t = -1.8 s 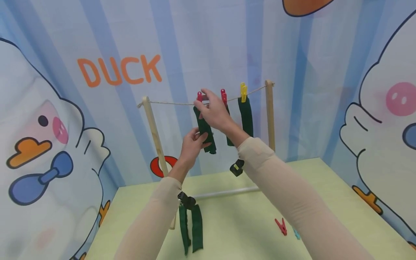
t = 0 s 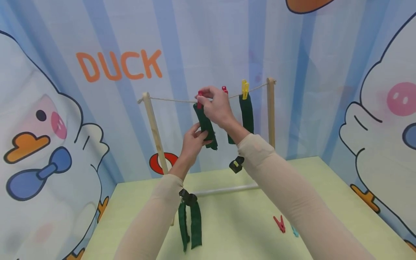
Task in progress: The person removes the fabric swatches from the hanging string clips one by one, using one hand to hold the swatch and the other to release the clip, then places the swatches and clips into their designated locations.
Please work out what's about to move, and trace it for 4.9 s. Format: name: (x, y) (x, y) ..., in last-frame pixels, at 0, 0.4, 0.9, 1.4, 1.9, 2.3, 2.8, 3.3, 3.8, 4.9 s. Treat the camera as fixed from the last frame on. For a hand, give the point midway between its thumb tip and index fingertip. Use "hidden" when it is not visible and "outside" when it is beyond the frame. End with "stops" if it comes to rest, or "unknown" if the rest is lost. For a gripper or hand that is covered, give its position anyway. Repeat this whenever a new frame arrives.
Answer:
wide dark green fabric strip: (206, 126) (206, 126) (205, 126) (203, 129) (202, 132) (200, 138) (200, 143) (201, 152) (202, 163) (206, 179)
red clothespin: (200, 99) (201, 99) (202, 94) (202, 88) (204, 87) (210, 97) (220, 114) (234, 128) (251, 145) (285, 190)
left hand: (207, 125) (207, 125) (205, 127) (202, 129) (203, 132) (201, 138) (198, 143) (199, 151) (200, 162) (205, 174)
right hand: (198, 98) (199, 96) (201, 92) (202, 87) (204, 88) (211, 97) (220, 112) (232, 126) (247, 144) (280, 185)

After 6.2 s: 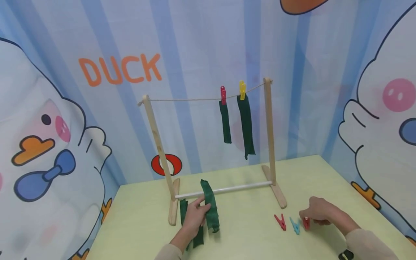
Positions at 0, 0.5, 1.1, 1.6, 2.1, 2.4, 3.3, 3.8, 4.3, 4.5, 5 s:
wide dark green fabric strip: (211, 206) (211, 214) (212, 219) stops
left hand: (209, 193) (208, 199) (207, 206) (208, 205) (209, 208) (209, 207) (209, 208) (207, 199) (206, 180) (204, 174) (206, 162)
right hand: (298, 209) (297, 214) (297, 214) (296, 214) (297, 214) (296, 214) (297, 214) (293, 205) (285, 190) (279, 181) (264, 158)

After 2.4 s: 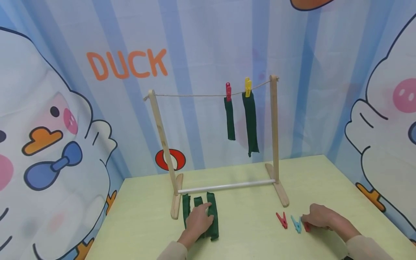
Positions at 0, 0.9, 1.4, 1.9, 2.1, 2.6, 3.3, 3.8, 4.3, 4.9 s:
left hand: (211, 203) (212, 204) (210, 195) (209, 176) (207, 171) (210, 159) (210, 136) (219, 126) (226, 121) (230, 120)
right hand: (299, 213) (299, 213) (296, 204) (288, 188) (282, 180) (268, 156) (256, 128) (244, 110) (235, 98) (229, 93)

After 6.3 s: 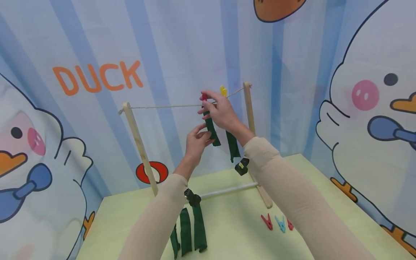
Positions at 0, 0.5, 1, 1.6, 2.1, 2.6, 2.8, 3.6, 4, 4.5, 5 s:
narrow dark green fabric strip: (211, 126) (210, 126) (208, 125) (207, 127) (206, 130) (204, 133) (205, 135) (202, 153) (201, 165) (204, 179) (204, 186)
red clothespin: (204, 98) (204, 98) (204, 98) (203, 96) (203, 95) (205, 101) (208, 106) (235, 132) (250, 151) (258, 162) (278, 179)
left hand: (209, 127) (208, 126) (207, 126) (206, 127) (204, 130) (203, 132) (203, 134) (200, 152) (200, 162) (203, 176) (204, 182)
right hand: (201, 100) (201, 100) (202, 98) (202, 93) (203, 90) (205, 98) (206, 103) (232, 132) (244, 148) (253, 158) (270, 172)

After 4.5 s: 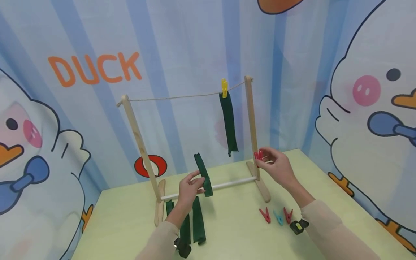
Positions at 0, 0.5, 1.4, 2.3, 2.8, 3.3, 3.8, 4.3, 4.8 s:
narrow dark green fabric strip: (203, 174) (204, 181) (210, 199) (211, 213) stops
red clothespin: (258, 157) (277, 174) (297, 207) (300, 218) stops
left hand: (202, 171) (203, 177) (209, 195) (210, 205) (208, 210) (209, 205) stops
right hand: (253, 153) (270, 167) (290, 202) (294, 213) stops

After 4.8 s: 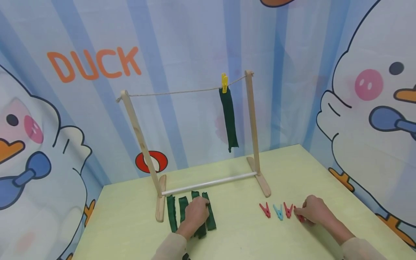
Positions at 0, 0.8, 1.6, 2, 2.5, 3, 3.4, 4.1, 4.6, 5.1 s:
left hand: (207, 199) (208, 197) (206, 184) (204, 172) (205, 158) (207, 146) (211, 138) (218, 128) (222, 121) (227, 115)
right hand: (291, 208) (292, 205) (280, 182) (273, 170) (265, 156) (256, 138) (249, 122) (233, 102) (228, 85) (223, 77)

